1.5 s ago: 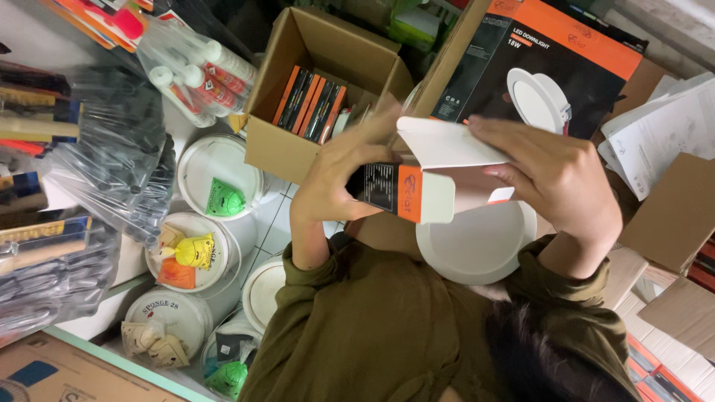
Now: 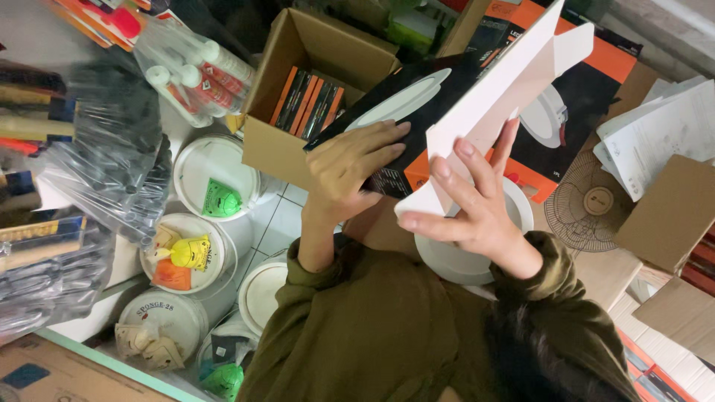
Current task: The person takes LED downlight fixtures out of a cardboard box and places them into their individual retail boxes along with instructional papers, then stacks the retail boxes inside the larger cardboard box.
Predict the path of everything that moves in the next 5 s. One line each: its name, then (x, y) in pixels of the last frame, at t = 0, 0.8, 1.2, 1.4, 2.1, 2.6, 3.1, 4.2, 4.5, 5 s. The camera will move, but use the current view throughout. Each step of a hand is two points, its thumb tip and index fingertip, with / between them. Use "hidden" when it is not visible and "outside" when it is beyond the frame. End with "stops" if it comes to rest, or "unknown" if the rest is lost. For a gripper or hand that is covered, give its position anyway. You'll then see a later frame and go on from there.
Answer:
black and orange retail box: (447, 123) (484, 103) (478, 108) (456, 100) (428, 90) (444, 82) (477, 125) (493, 114) (511, 117) (512, 121)
round white LED downlight: (471, 229) (471, 229) (471, 229) (471, 229) (483, 234) (627, 245) (622, 67) (585, 129) (488, 135) (465, 143)
left hand: (389, 178)/(394, 145) (416, 155)/(351, 89) (421, 153)/(410, 140) (401, 150)/(388, 140) (381, 138)/(363, 128) (391, 141)/(383, 133) (441, 165)/(447, 159) (441, 172)/(449, 168) (449, 174)/(458, 171) (453, 178)/(461, 175)
right hand: (403, 213)/(403, 218) (497, 145)/(509, 167) (485, 164)/(489, 162) (517, 201)/(529, 174) (477, 202)/(487, 174) (611, 213)/(606, 180) outside/(700, 122) (622, 139)/(638, 129) (523, 147)/(517, 138) (503, 171)/(472, 149)

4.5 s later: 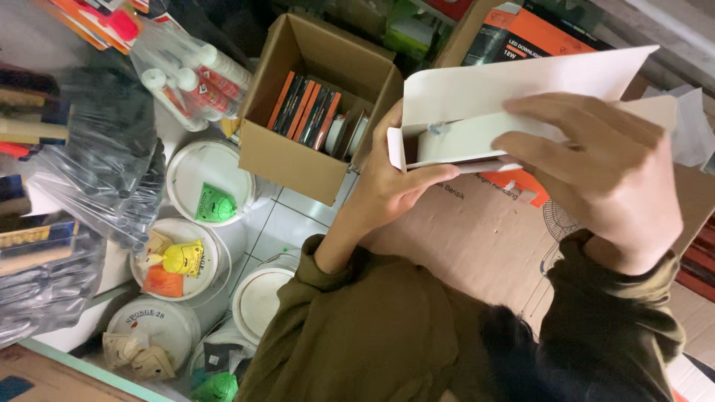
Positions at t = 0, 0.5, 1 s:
round white LED downlight: (492, 136) (465, 145) (428, 147)
right hand: (522, 149)/(517, 141) (500, 173)/(470, 152) (455, 164)/(430, 151)

